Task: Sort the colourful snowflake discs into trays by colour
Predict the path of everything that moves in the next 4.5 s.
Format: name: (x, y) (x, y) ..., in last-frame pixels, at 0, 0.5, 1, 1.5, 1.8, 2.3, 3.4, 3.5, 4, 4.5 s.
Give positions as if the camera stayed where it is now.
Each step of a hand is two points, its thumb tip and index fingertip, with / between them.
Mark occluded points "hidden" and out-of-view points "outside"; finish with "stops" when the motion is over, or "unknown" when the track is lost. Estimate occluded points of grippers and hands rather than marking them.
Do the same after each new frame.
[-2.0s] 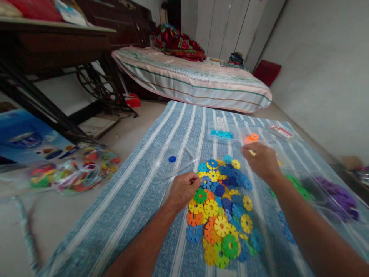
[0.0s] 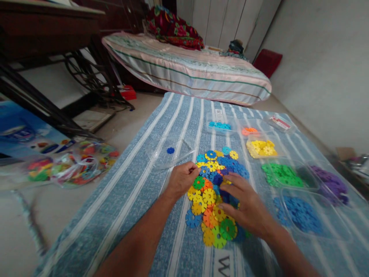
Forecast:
yellow snowflake disc: (219, 213) (219, 213) (226, 210) (254, 176) hidden hidden hidden hidden hidden hidden
dark blue snowflake disc: hidden hidden hidden (226, 188) (226, 188) (226, 188) (226, 188) (227, 188) (199, 170) (172, 153)
left hand: (199, 169)/(198, 175) (200, 169)/(199, 174) (200, 170)/(198, 174) (200, 169)/(198, 173) (200, 169)/(198, 173) (200, 169)/(198, 173) (222, 183)/(220, 184) (227, 188)/(224, 187) (227, 191)/(226, 191) (170, 150)/(171, 153)
right hand: (222, 203)/(220, 190) (220, 222)/(217, 204) (229, 205)/(222, 200) (262, 176)/(256, 174) (282, 150)/(281, 147) (241, 209)/(240, 199) (244, 187)/(241, 184) (246, 177)/(243, 176) (247, 165)/(243, 166) (246, 165)/(242, 166)

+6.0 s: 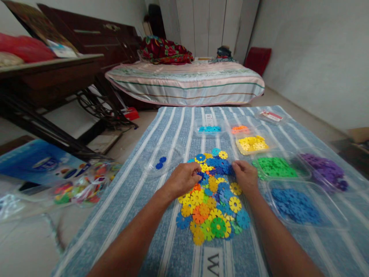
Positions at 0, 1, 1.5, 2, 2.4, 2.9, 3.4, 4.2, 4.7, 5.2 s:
dark blue snowflake disc: (202, 177) (171, 172) (157, 170) stops
lime green snowflake disc: (209, 229) (209, 229) (209, 229) (209, 229) (209, 229) (209, 229) (209, 229) (209, 229) (216, 212) (211, 191)
left hand: (198, 177)/(199, 177) (186, 166)/(186, 168) (192, 164)/(194, 164) (191, 167)/(192, 165) (193, 171)/(196, 166) (192, 170)/(194, 167) (193, 172)/(195, 167) (192, 172)/(194, 169) (200, 176)/(202, 178) (205, 188)/(208, 193)
right hand: (234, 163)/(231, 165) (234, 163)/(231, 165) (233, 163)/(231, 165) (233, 164)/(231, 166) (233, 164)/(231, 166) (233, 164)/(231, 166) (233, 165)/(231, 166) (212, 234)/(209, 222) (216, 219)/(215, 206) (215, 204)/(217, 188)

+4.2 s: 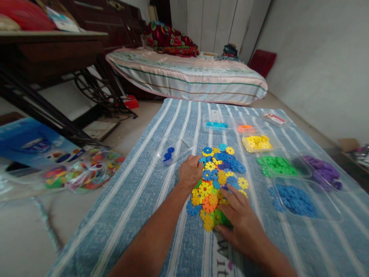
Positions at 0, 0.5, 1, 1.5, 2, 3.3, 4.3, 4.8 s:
lime green snowflake disc: (218, 218) (224, 201) (221, 181) (182, 145) (187, 150) (183, 149) stops
yellow snowflake disc: hidden hidden hidden (224, 207) (220, 203) hidden (274, 162) (274, 162)
orange snowflake disc: (210, 203) (210, 203) (210, 203) (210, 203) (210, 203) (210, 203) (210, 196) hidden
left hand: (200, 163)/(202, 161) (210, 167)/(210, 169) (216, 178)/(218, 183) (177, 142)/(180, 144) (186, 145)/(187, 146) (201, 167)/(201, 171) (197, 164)/(198, 167) (197, 164)/(197, 168)
right hand: (220, 220)/(217, 209) (223, 207)/(223, 195) (224, 193)/(228, 178) (236, 189)/(233, 183) (218, 202)/(216, 192) (256, 171)/(254, 170) (217, 191)/(216, 195) (243, 133)/(243, 134)

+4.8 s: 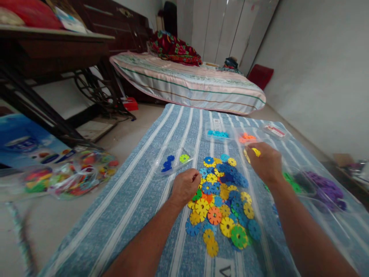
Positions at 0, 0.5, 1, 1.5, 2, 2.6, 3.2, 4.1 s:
orange snowflake disc: (214, 215) (214, 215) (218, 215) (239, 153) hidden hidden hidden hidden
right hand: (249, 146)/(248, 146) (212, 219)/(210, 206) (218, 216)/(217, 212) (241, 151)/(243, 154) (222, 189)/(219, 186) (205, 212)/(201, 206) (266, 154)/(266, 152) (229, 215)/(226, 216)

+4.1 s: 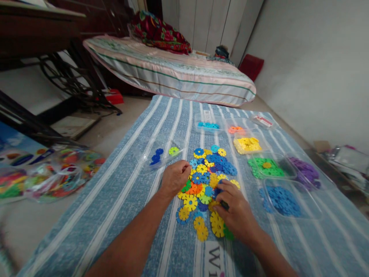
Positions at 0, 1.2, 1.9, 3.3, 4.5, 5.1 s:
yellow snowflake disc: (202, 233) (203, 229) (235, 191) hidden hidden hidden
right hand: (217, 204)/(215, 204) (203, 232)/(201, 220) (227, 186)/(224, 188) (233, 234)/(226, 218) (276, 156)/(274, 157) (267, 163)/(273, 167)

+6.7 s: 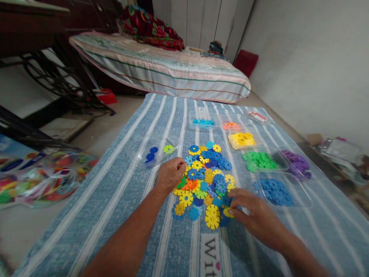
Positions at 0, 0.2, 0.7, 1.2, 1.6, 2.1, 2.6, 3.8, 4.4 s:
yellow snowflake disc: (229, 212) (235, 178) (262, 154) hidden hidden hidden hidden hidden hidden
right hand: (232, 207)/(232, 212) (240, 174)/(239, 178) (263, 149)/(264, 154) (255, 135)/(254, 134) (217, 217)/(213, 200) (214, 220)/(210, 210) (215, 213)/(211, 213) (227, 206)/(225, 196) (228, 206)/(225, 195)

